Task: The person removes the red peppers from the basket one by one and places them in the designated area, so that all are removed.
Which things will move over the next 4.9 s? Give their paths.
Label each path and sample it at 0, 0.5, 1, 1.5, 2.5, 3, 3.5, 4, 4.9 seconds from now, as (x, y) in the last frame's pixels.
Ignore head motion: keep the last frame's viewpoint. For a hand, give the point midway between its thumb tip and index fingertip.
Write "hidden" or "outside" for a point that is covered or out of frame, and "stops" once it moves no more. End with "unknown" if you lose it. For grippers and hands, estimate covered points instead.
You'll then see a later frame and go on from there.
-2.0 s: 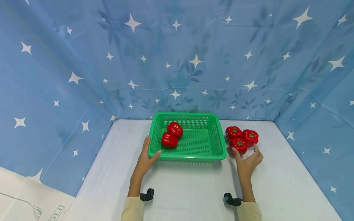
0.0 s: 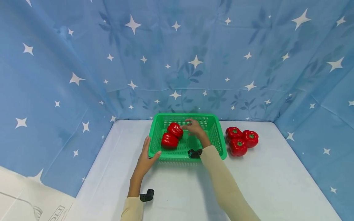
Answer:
red bell pepper: (175, 130) (175, 130) (175, 130) (175, 130) (172, 130) (172, 130) (175, 129) (176, 128) (180, 120)
right hand: (185, 124) (182, 128) (180, 129) (179, 129) (177, 130) (177, 129) (179, 129) (179, 128) (183, 119)

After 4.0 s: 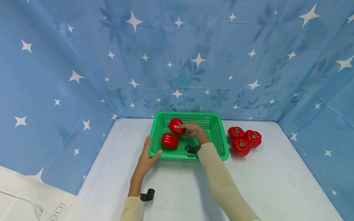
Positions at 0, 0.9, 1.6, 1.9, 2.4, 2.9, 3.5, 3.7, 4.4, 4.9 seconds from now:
red bell pepper: (177, 127) (181, 119) (182, 118) (184, 120) (191, 122) (203, 122) (233, 121) (250, 124) (266, 146) (264, 152)
right hand: (181, 127) (185, 119) (186, 115) (188, 118) (196, 120) (208, 120) (239, 121) (255, 124) (272, 147) (271, 154)

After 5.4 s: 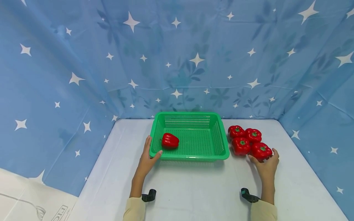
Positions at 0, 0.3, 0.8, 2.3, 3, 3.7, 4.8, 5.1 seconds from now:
right hand: (266, 152) (265, 153) (265, 154) (272, 153) (245, 128) (198, 121) (175, 131) (174, 133)

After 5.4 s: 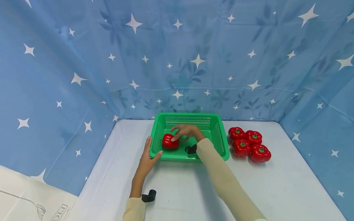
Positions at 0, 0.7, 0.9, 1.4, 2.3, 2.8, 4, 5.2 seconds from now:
red bell pepper: (171, 142) (171, 142) (171, 142) (171, 142) (174, 136) (175, 130) (195, 125) (237, 144)
right hand: (173, 136) (170, 140) (171, 140) (171, 140) (173, 134) (176, 127) (197, 122) (240, 144)

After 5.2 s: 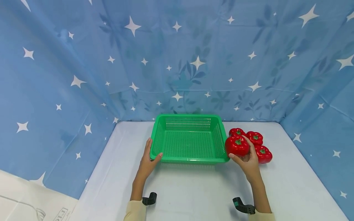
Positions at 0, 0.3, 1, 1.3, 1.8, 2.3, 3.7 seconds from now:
red bell pepper: (237, 146) (245, 151) (251, 167) (248, 168) (248, 167) stops
right hand: (241, 146) (248, 151) (254, 164) (251, 168) (251, 167) (251, 166) (255, 166)

